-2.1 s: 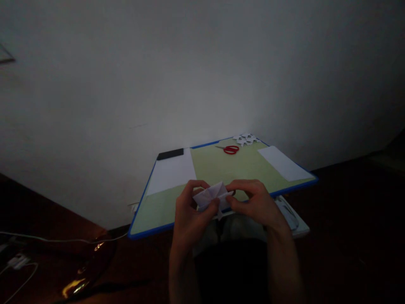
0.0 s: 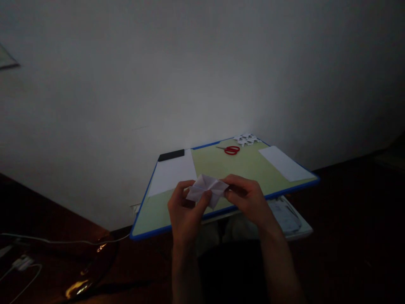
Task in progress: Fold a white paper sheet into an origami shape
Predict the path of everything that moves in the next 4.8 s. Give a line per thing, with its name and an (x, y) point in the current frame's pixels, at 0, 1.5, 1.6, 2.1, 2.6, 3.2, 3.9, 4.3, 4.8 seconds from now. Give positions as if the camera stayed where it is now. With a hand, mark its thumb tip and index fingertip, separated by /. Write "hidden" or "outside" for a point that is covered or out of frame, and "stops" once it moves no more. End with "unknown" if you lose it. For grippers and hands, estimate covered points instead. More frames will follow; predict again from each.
folded white origami paper: (207, 189) (219, 180) (219, 180) (217, 178) (213, 186) stops
left hand: (211, 191)/(198, 187) (221, 190)/(213, 188) (221, 190)/(211, 184) (211, 186)/(200, 174) (210, 195)/(213, 190) (209, 201)/(214, 198) (209, 196)/(213, 198) (209, 194)/(212, 195) (205, 192)/(211, 190)
right hand: (224, 193)/(215, 189) (218, 183)/(222, 169) (219, 182)/(223, 168) (218, 182)/(220, 180) (214, 194)/(211, 192) (217, 202)/(213, 198) (214, 194)/(213, 196) stops

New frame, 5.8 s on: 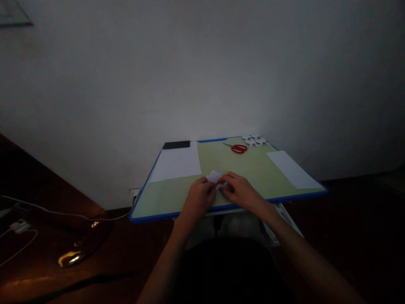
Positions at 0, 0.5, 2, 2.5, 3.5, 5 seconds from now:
folded white origami paper: (215, 179) (214, 181) (214, 182) (214, 181) (215, 184) (221, 167)
left hand: (212, 188)/(218, 187) (212, 189)/(216, 189) (216, 199)/(216, 193) (216, 200)/(219, 191) (213, 199)/(215, 196) (211, 165)/(212, 169)
right hand: (222, 188)/(216, 185) (221, 188)/(216, 187) (221, 202)/(216, 188) (220, 200)/(215, 189) (226, 198)/(221, 198) (226, 164)/(228, 162)

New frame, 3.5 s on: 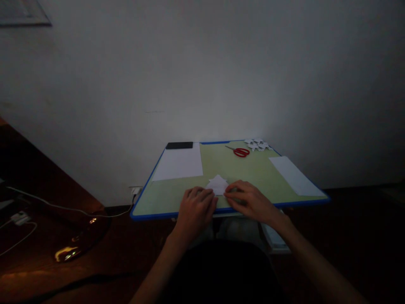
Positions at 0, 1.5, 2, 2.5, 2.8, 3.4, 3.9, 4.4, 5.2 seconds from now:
folded white origami paper: (218, 186) (227, 169) (226, 162) (225, 169) (218, 172) (215, 172) (214, 172) (211, 167) (215, 168)
left hand: (216, 201)/(217, 198) (217, 166)/(217, 170) (226, 164)/(221, 163) (224, 167)/(217, 168) (216, 166)/(212, 171) (218, 174)/(211, 172) (217, 174)/(210, 168) (210, 171)/(198, 160) (216, 171)/(211, 168)
right hand: (228, 201)/(223, 200) (231, 166)/(233, 165) (231, 161)/(231, 162) (228, 166)/(229, 167) (220, 168)/(223, 170) (218, 171)/(221, 173) (218, 171)/(221, 173) (217, 174)/(215, 174) (217, 171)/(218, 172)

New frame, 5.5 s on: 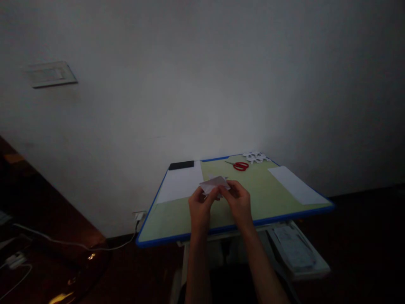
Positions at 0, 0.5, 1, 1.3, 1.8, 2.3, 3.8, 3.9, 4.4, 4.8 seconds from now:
folded white origami paper: (215, 185) (217, 191) (227, 205) (229, 206) (224, 207) stops
left hand: (219, 189)/(215, 188) (220, 194)/(213, 185) (226, 206)/(221, 189) (223, 204)/(222, 202) (217, 214)/(224, 215) (222, 220)/(224, 217) (219, 209)/(220, 214) stops
right hand: (219, 185)/(221, 185) (229, 190)/(234, 175) (235, 200)/(227, 199) (238, 206)/(230, 202) (232, 217)/(224, 216) (230, 214)/(226, 217) (230, 208)/(230, 210) (229, 208)/(230, 209) (228, 213)/(219, 207) (227, 214)/(221, 209)

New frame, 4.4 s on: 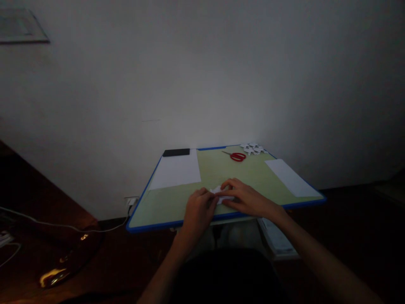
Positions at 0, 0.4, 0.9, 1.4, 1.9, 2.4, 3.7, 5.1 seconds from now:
folded white origami paper: (220, 195) (220, 194) (219, 194) (222, 195) (222, 196) (222, 195) (225, 176) (238, 169)
left hand: (215, 198)/(217, 201) (213, 197)/(215, 201) (216, 201)/(219, 198) (215, 201)/(219, 202) (215, 201)/(220, 203) (215, 201)/(218, 202) (223, 188)/(210, 173) (227, 175)/(221, 167)
right hand: (223, 203)/(214, 197) (221, 204)/(215, 199) (219, 202)/(215, 198) (233, 201)/(227, 200) (233, 199)/(233, 201) (237, 198)/(235, 201) (233, 184)/(234, 175) (236, 173)/(256, 161)

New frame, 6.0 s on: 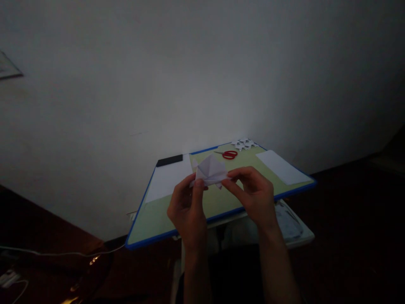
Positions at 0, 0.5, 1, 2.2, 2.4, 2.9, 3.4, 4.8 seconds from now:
folded white origami paper: (211, 171) (209, 172) (213, 173) (211, 176) (211, 176) (206, 174) (202, 173) (203, 175)
left hand: (200, 180)/(195, 175) (197, 178)/(193, 175) (203, 180)/(197, 173) (203, 179)/(196, 178) (201, 179)/(195, 179) (196, 180)/(189, 180) (190, 183)/(185, 183) (189, 185)/(184, 184)
right hand: (223, 181)/(228, 178) (223, 184)/(227, 182) (228, 186)/(227, 187) (225, 190)/(225, 192) (225, 189)/(224, 191) (221, 186)/(228, 175) (215, 189)/(219, 173) (221, 184)/(219, 188)

